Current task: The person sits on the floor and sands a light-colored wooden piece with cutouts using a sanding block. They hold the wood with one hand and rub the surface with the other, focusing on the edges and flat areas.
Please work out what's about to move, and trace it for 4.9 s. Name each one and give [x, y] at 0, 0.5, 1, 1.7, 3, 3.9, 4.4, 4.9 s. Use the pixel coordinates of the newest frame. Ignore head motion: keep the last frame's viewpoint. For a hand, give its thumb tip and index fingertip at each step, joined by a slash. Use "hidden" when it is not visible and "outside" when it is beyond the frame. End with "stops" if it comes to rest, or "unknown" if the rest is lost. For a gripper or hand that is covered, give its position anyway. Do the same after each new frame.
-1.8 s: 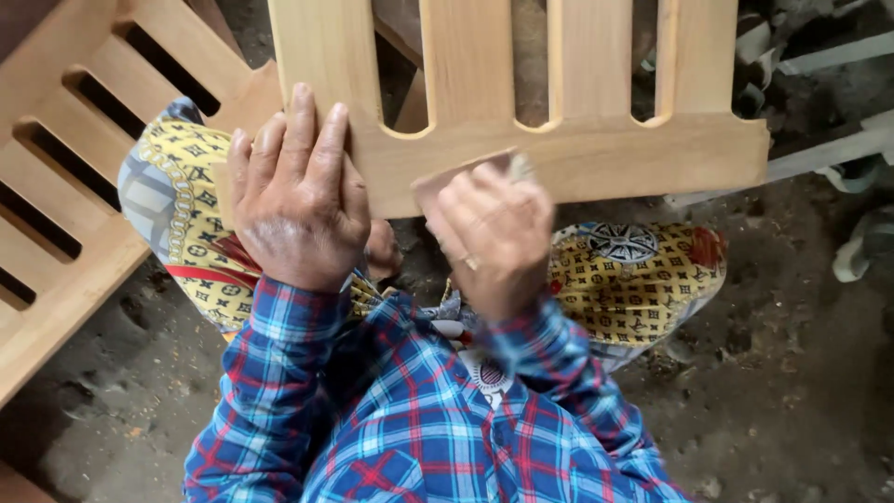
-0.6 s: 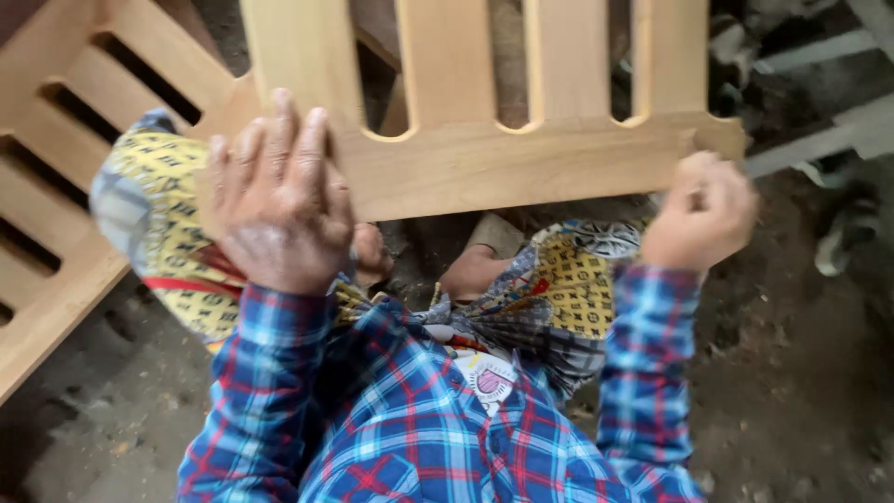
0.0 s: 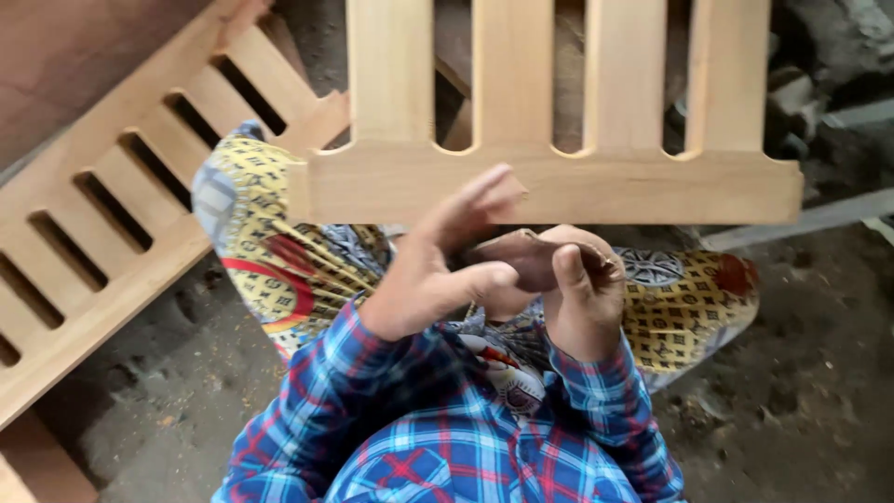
short slatted wooden panel: [568, 70] [570, 71] [586, 71] [605, 73] [603, 82] [602, 72] [605, 71] [617, 84]
folded reddish-brown sandpaper: [528, 258] [403, 244] [374, 208] [506, 197] [576, 177] [336, 100] [321, 88] [447, 145]
left hand: [512, 272]/[503, 174] [400, 245]/[409, 244] [368, 193]/[380, 186] [546, 233]/[546, 195] [587, 230]/[604, 204] [403, 126]/[397, 91] [379, 111]/[392, 96] [492, 183]/[486, 134]
right hand: [563, 254]/[539, 250] [580, 239]/[639, 151] [588, 234]/[665, 162] [586, 247]/[633, 162] [601, 225]/[641, 160] [574, 246]/[643, 161] [576, 246]/[645, 161] [488, 242]/[525, 165]

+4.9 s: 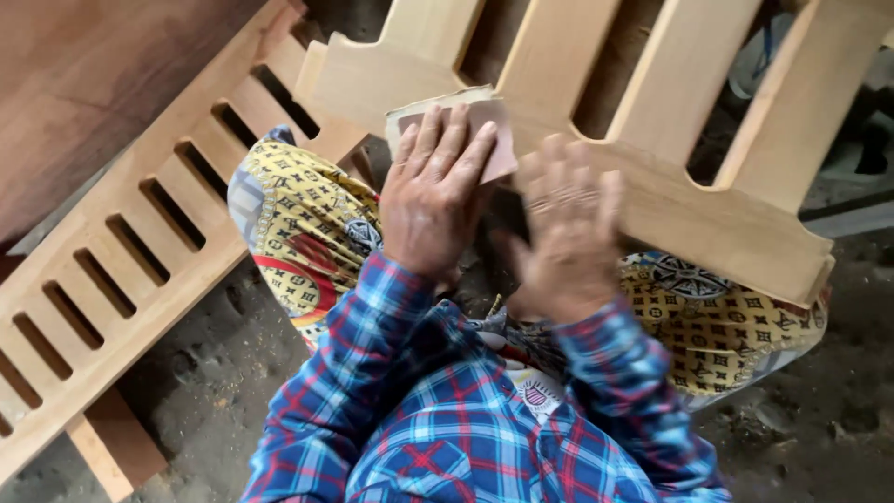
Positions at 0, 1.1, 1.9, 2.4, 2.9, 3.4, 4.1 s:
short slatted wooden panel: [622, 63] [619, 53] [618, 50] [618, 47] [628, 39] [631, 41] [644, 56]
folded reddish-brown sandpaper: [450, 137] [546, 172] [339, 82] [542, 166] [340, 57] [342, 60] [460, 13]
left hand: [497, 174]/[489, 124] [553, 217]/[575, 182] [408, 112]/[410, 89] [548, 211]/[567, 176] [401, 78]/[375, 37] [404, 85]/[379, 42] [503, 43]/[519, 4]
right hand: [500, 234]/[534, 154] [611, 232]/[686, 156] [600, 229]/[690, 158] [606, 228]/[688, 156] [579, 216]/[666, 142] [542, 188]/[555, 116] [579, 207]/[578, 154]

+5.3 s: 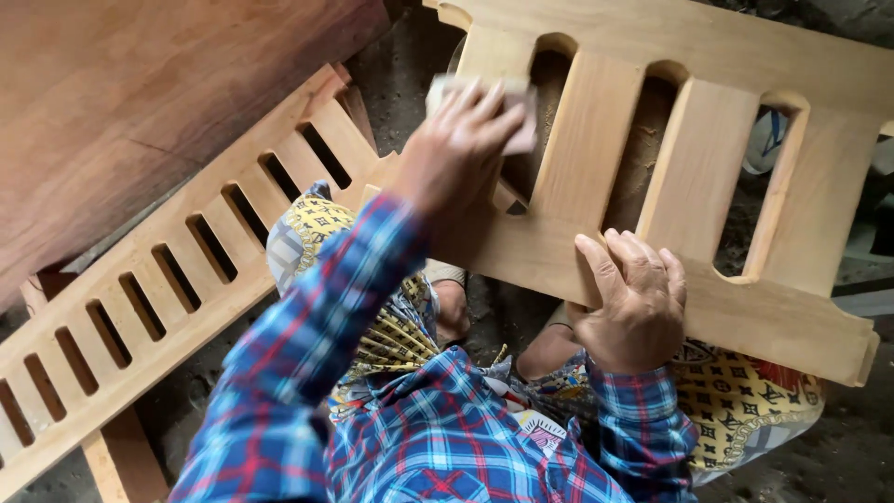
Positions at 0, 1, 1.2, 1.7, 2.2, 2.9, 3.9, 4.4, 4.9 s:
short slatted wooden panel: [643, 154] [641, 156] [632, 159] [632, 159] [627, 147] [629, 143] [629, 142] [623, 142] [630, 150]
folded reddish-brown sandpaper: [482, 115] [484, 206] [543, 262] [649, 261] [544, 193] [565, 207] [550, 100] [540, 216] [666, 191]
left hand: [499, 138]/[518, 114] [498, 232]/[528, 202] [528, 288]/[554, 257] [487, 275]/[487, 244] [468, 243]/[470, 216] [473, 254]/[479, 227] [463, 242]/[471, 220] [463, 241]/[470, 220] [472, 242]/[480, 220]
right hand: [587, 285]/[583, 241] [557, 308]/[589, 233] [561, 294]/[628, 213] [634, 259]/[661, 244] [534, 227]/[530, 185] [555, 236]/[552, 209] [543, 128]/[538, 115] [536, 239]/[527, 217] [657, 218]/[646, 199]

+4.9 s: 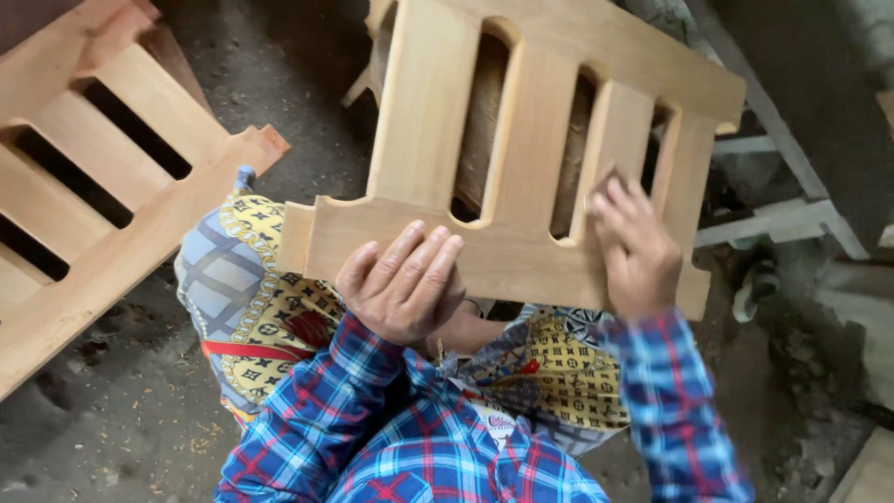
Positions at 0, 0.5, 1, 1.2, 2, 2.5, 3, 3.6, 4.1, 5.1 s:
folded reddish-brown sandpaper: [612, 196] [610, 192] [640, 116] [637, 116] [623, 93] [584, 203] [617, 119] [697, 240] [656, 280] [658, 253]
left hand: [459, 271]/[463, 244] [462, 277]/[463, 251] [460, 272]/[461, 248] [460, 275]/[460, 250] [463, 276]/[463, 252] [466, 274]/[464, 250] [467, 285]/[463, 254] [442, 242]/[445, 212] [483, 202]/[478, 146] [554, 252]/[556, 201]
right hand: [602, 219]/[595, 203] [597, 217]/[593, 197] [627, 140]/[631, 120] [624, 146]/[622, 125] [612, 122]/[612, 102] [578, 226]/[571, 210] [594, 151]/[587, 132] [688, 256]/[693, 240] [635, 292]/[643, 277] [635, 269]/[650, 250]

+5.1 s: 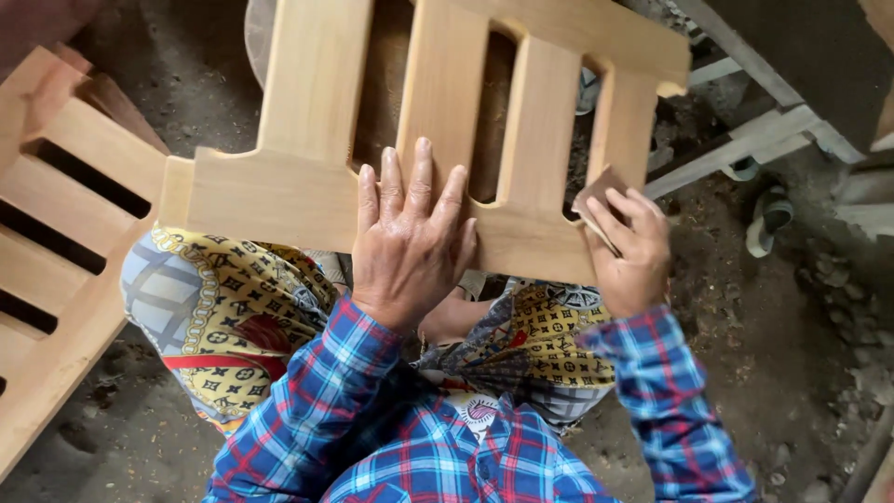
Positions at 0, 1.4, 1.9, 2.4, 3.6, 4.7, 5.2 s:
short slatted wooden panel: [493, 115] [489, 130] [487, 142] [500, 121] [443, 97] [451, 99] [452, 97]
folded reddish-brown sandpaper: [603, 200] [653, 123] [671, 165] [671, 157] [672, 81] [418, 210] [216, 186]
left hand: [471, 219]/[460, 166] [446, 208]/[438, 159] [422, 239]/[415, 193] [379, 125]/[339, 34] [304, 93]/[251, 3] [447, 256]/[461, 232] [292, 198]/[285, 172]
right hand: [585, 221]/[594, 198] [643, 137]/[648, 116] [668, 172]/[658, 197] [625, 157]/[649, 139] [686, 84]/[664, 97] [506, 270]/[522, 195] [516, 269]/[529, 197]

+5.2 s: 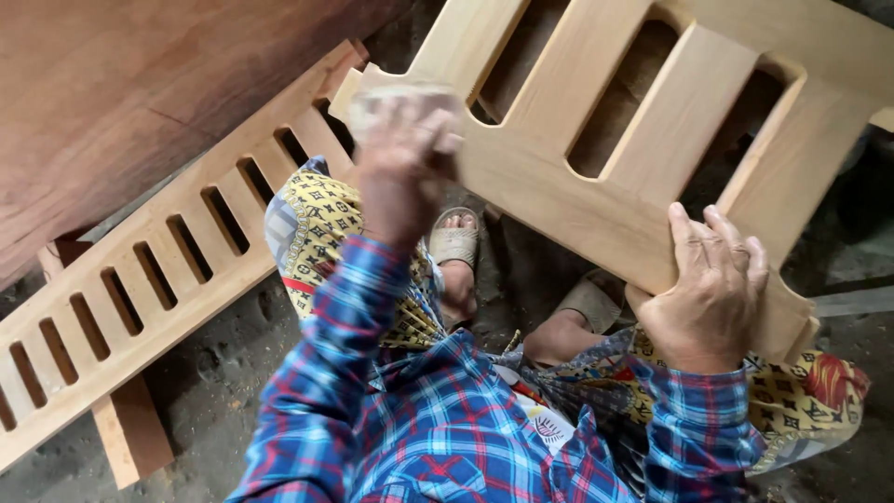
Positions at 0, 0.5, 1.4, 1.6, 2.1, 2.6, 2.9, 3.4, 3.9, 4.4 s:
short slatted wooden panel: [622, 95] [621, 95] [622, 94] [623, 93] [625, 95] [627, 96] [625, 102] [618, 97] [611, 106] [604, 102]
folded reddish-brown sandpaper: [407, 120] [410, 119] [449, 91] [457, 69] [445, 83] [446, 90] [474, 38] [438, 89] [513, 39] [438, 110]
left hand: [453, 146]/[456, 123] [456, 157]/[456, 136] [476, 114]/[481, 100] [481, 100]/[486, 87] [467, 94]/[481, 73] [457, 114]/[471, 109] [485, 65]/[493, 61] [452, 113]/[453, 122] [479, 73]/[496, 77] [460, 124]/[465, 126]
right hand: [637, 286]/[674, 208] [634, 286]/[671, 210] [635, 286]/[672, 210] [635, 287]/[673, 209] [638, 281]/[672, 212] [643, 283]/[677, 212] [645, 275]/[676, 211] [650, 277]/[674, 212] [638, 270]/[672, 214] [661, 264]/[671, 209]

